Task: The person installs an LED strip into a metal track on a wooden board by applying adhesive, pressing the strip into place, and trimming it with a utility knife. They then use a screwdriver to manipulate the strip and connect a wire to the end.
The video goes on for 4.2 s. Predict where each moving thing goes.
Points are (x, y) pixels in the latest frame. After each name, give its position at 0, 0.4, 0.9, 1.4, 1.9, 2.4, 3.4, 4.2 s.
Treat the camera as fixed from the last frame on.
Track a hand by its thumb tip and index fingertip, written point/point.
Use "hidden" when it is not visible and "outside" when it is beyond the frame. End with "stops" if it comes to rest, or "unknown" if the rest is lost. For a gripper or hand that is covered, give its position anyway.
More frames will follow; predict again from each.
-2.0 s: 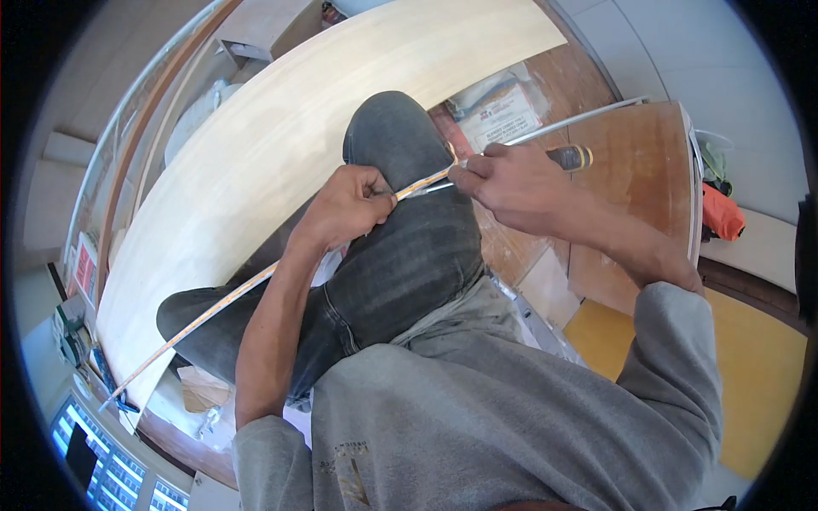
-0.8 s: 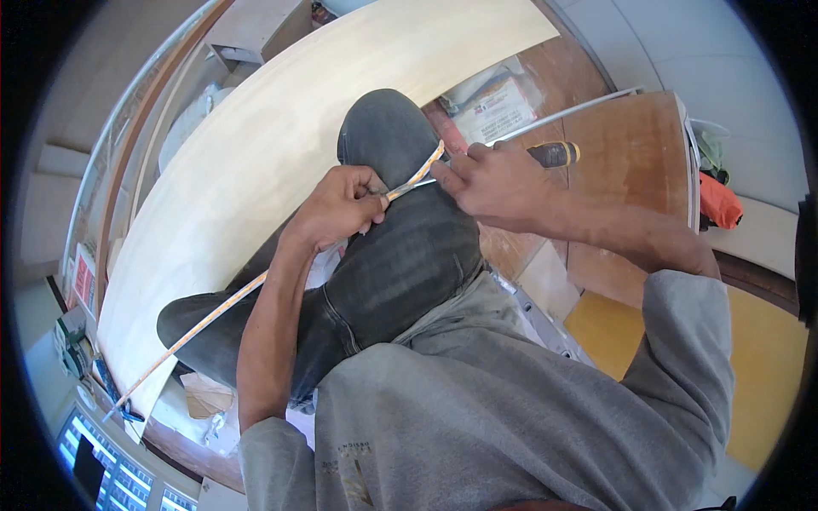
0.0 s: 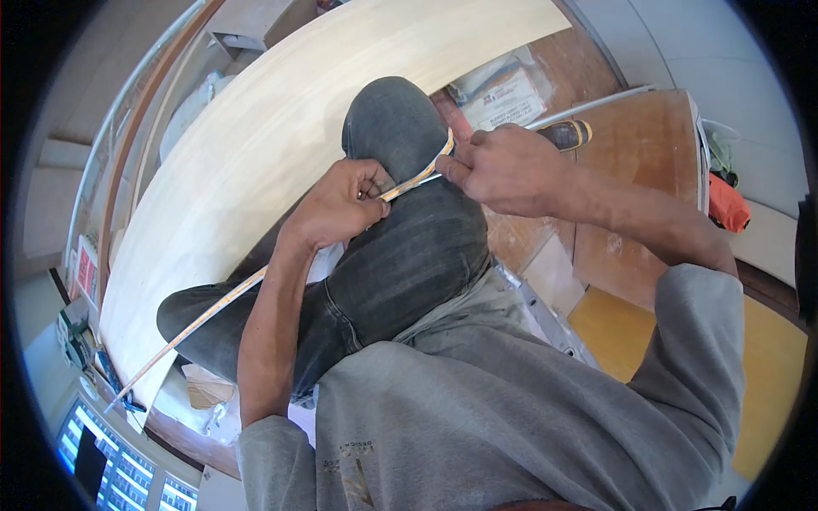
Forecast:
long aluminium track: (427, 179) (424, 180) (422, 183) (421, 183) (424, 181) (392, 197) (429, 205) (452, 174)
yellow and white LED strip: (405, 187) (402, 187) (400, 189) (402, 188) (430, 174) (414, 185) (445, 197) (474, 159)
screwdriver with black and yellow handle: (544, 138) (541, 132) (543, 142) (541, 139) (471, 143) (468, 148) (508, 167) (558, 122)
left hand: (384, 211)/(389, 203) (379, 213)/(390, 199) (372, 216)/(390, 201) (375, 212)/(391, 201) (409, 183)/(380, 197) (392, 184)/(387, 201) (406, 218)/(410, 219) (437, 184)/(442, 168)
right hand: (475, 177)/(450, 158) (470, 176)/(458, 156) (464, 179)/(442, 162) (464, 178)/(446, 159) (457, 163)/(440, 131) (462, 175)/(473, 153) (496, 180)/(504, 164) (544, 142)/(546, 119)

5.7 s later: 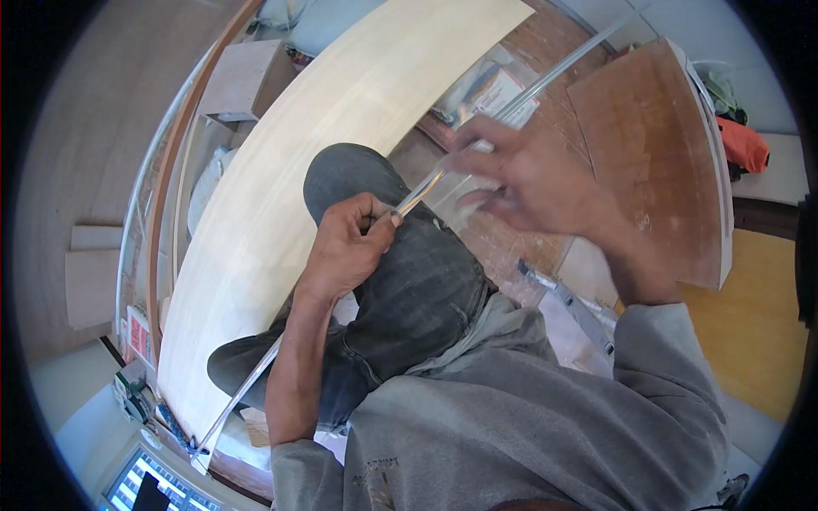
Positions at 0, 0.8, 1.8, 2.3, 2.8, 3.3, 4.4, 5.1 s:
long aluminium track: (412, 199) (392, 213) (378, 223) (395, 196) (398, 197) (398, 195) (399, 203) (398, 206)
yellow and white LED strip: (418, 198) (395, 213) (387, 213) (399, 205) (407, 205) (403, 198) (453, 206) (403, 210)
screwdriver with black and yellow handle: (483, 179) (422, 195) (410, 177) (443, 207) (438, 176) (421, 159) (694, 146) (440, 225)
left hand: (398, 218)/(394, 224) (386, 218)/(390, 230) (375, 212)/(386, 231) (383, 216)/(387, 201) (386, 214)/(386, 206) (385, 211)/(381, 214) (377, 218)/(381, 222) (381, 220)/(382, 227)
right hand: (475, 197)/(460, 163) (422, 203)/(427, 191) (409, 193)/(420, 178) (426, 205)/(432, 188) (435, 197)/(447, 180) (422, 188)/(433, 168) (685, 180)/(683, 164) (404, 226)/(406, 226)

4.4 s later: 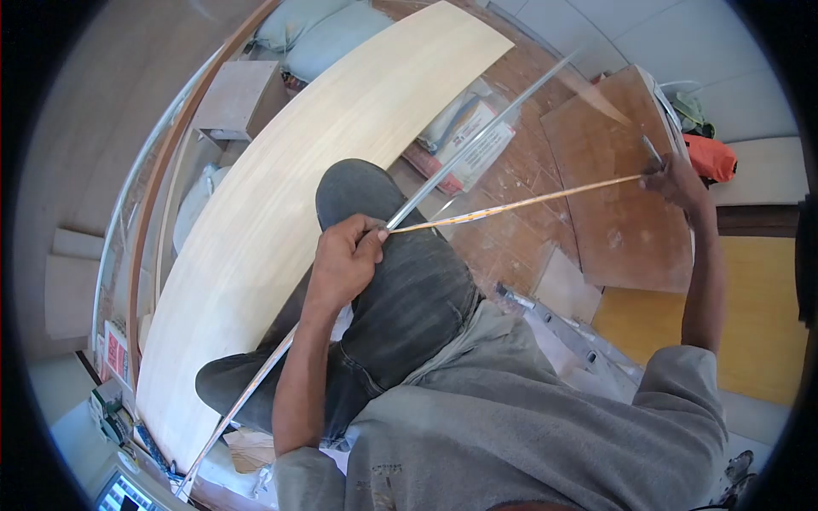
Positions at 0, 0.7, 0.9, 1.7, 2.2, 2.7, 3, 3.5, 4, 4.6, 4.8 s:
long aluminium track: (400, 217) (401, 219) (409, 217) (411, 211) (413, 216) (389, 241) (265, 256) (183, 226) (192, 228) (200, 239) (202, 242)
yellow and white LED strip: (447, 221) (407, 223) (409, 226) (409, 214) (412, 219) (401, 231) (286, 241) (187, 231) (197, 227) (209, 237) (210, 238)
screwdriver with black and yellow handle: (658, 160) (445, 233) (441, 214) (441, 203) (436, 207) (500, 225) (376, 156) (276, 243) (246, 300) (217, 296) (224, 316)
left hand: (381, 231)/(382, 235) (385, 231)/(385, 238) (400, 220)/(398, 232) (403, 215)/(404, 225) (406, 218)/(404, 229) (375, 258)/(383, 258) (247, 276)/(259, 273) (180, 250)/(188, 247) (187, 243)/(197, 235) (196, 258)/(203, 253) (197, 261)/(202, 252)
right hand: (652, 189)/(650, 176) (411, 234)/(409, 237) (416, 211)/(419, 223) (416, 205)/(421, 214) (419, 209)/(429, 216) (459, 224)/(462, 235) (391, 152)/(380, 144) (259, 293)/(265, 278) (223, 329)/(221, 312) (241, 326)/(222, 308) (249, 290)/(262, 265)

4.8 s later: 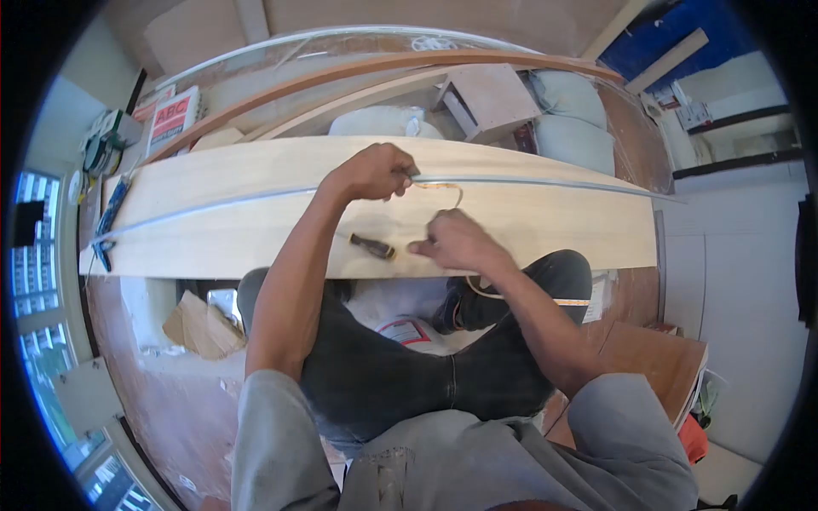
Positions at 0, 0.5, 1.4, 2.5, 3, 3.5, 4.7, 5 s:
long aluminium track: (424, 179) (403, 185) (380, 189) (552, 344) (531, 347) (527, 342) (519, 342) (519, 342)
yellow and white LED strip: (435, 185) (406, 195) (391, 197) (569, 354) (543, 351) (532, 343) stops
screwdriver with black and yellow handle: (359, 241) (373, 223) (344, 302) (677, 411) (663, 410) (549, 372) (551, 333) (551, 336)
left hand: (403, 183)/(411, 182) (380, 194)/(388, 182) (354, 196)/(364, 185) (539, 354)/(552, 339) (515, 352)/(523, 342) (515, 347)/(520, 340) stops
right hand: (414, 255)/(439, 249) (383, 240)/(380, 224) (393, 315)/(385, 301) (648, 409)/(665, 379) (646, 426)/(652, 419) (550, 370)/(547, 344) (536, 347)/(543, 349) (539, 347)/(552, 346)

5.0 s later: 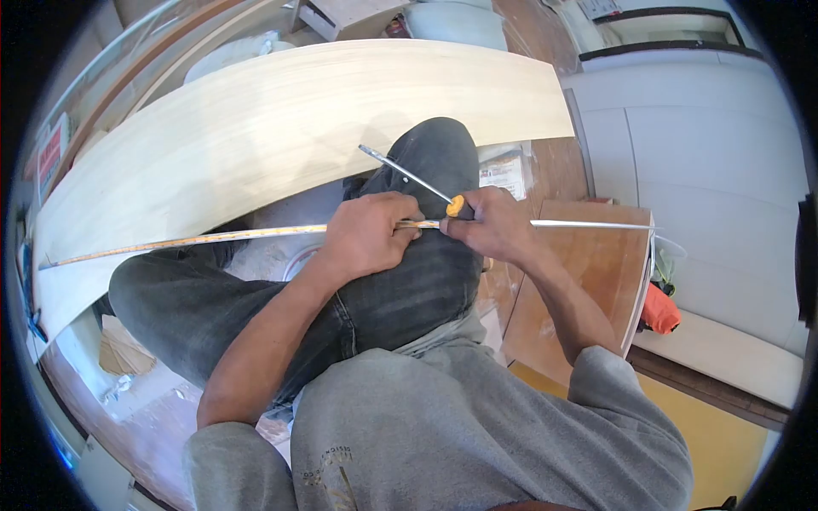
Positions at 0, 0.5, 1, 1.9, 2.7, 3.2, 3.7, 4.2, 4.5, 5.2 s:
long aluminium track: (419, 225) (437, 225) (438, 225) (447, 224) (439, 220) (443, 222) (426, 224) (429, 225) (435, 224) (436, 222)
yellow and white LED strip: (428, 225) (440, 224) (440, 226) (452, 225) (444, 223) (445, 228) (437, 226) (442, 225) stops
screwdriver with black and yellow handle: (450, 202) (456, 207) (450, 210) (469, 209) (469, 206) (484, 200) (473, 206) (479, 211) (473, 211) (468, 212)
left hand: (417, 231)/(414, 220) (431, 222)/(411, 224) (432, 220)/(409, 224) (446, 218)/(422, 224) (422, 226)/(419, 228) (427, 223)/(426, 222) (416, 218)/(425, 215) (416, 228)/(430, 221) (426, 222)/(422, 224) (426, 223)/(417, 222)
right hand: (446, 224)/(463, 220) (454, 227)/(469, 221) (452, 231)/(470, 221) (463, 231)/(484, 227) (463, 233)/(485, 225) (465, 232)/(476, 240) (465, 229)/(482, 221) (472, 232)/(484, 226) stops

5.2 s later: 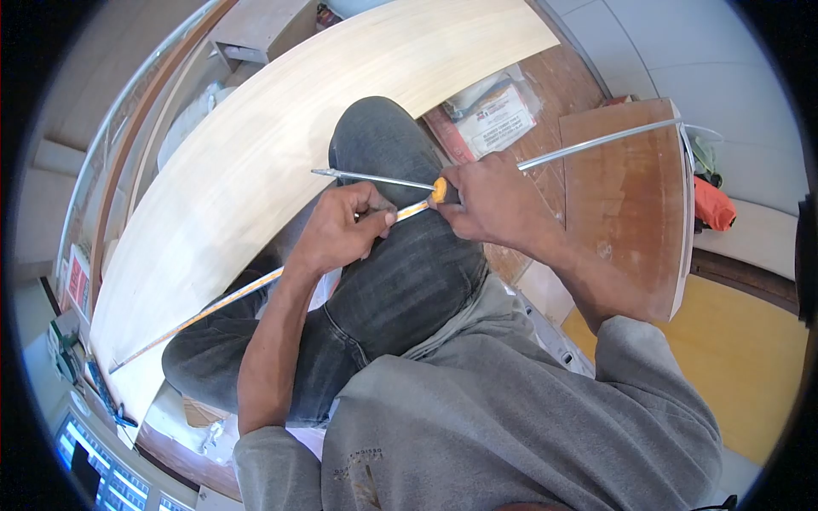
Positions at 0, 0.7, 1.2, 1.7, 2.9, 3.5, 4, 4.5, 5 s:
long aluminium track: (403, 213) (400, 217) (382, 225) (376, 228) (407, 216) (403, 214) (408, 214) (405, 219) (407, 221)
yellow and white LED strip: (412, 211) (409, 213) (395, 220) (400, 219) (401, 210) (396, 200) (416, 207) (421, 212) (422, 214)
screwdriver with black and yellow handle: (433, 189) (437, 190) (432, 205) (454, 182) (427, 179) (429, 154) (461, 167) (459, 161) (458, 183)
left hand: (393, 218)/(384, 221) (385, 226)/(390, 219) (365, 243)/(379, 227) (369, 244)/(383, 223) (387, 227)/(395, 221) (382, 214)/(382, 218) (390, 218)/(383, 221) (396, 224)/(390, 223) (396, 226)/(389, 230)
right hand: (446, 209)/(454, 193) (443, 215)/(455, 199) (441, 228)/(449, 205) (450, 204)/(463, 182) (434, 199)/(439, 175) (417, 185)/(448, 165) (454, 189)/(472, 184) (451, 189)/(476, 183) (462, 202)/(467, 186)

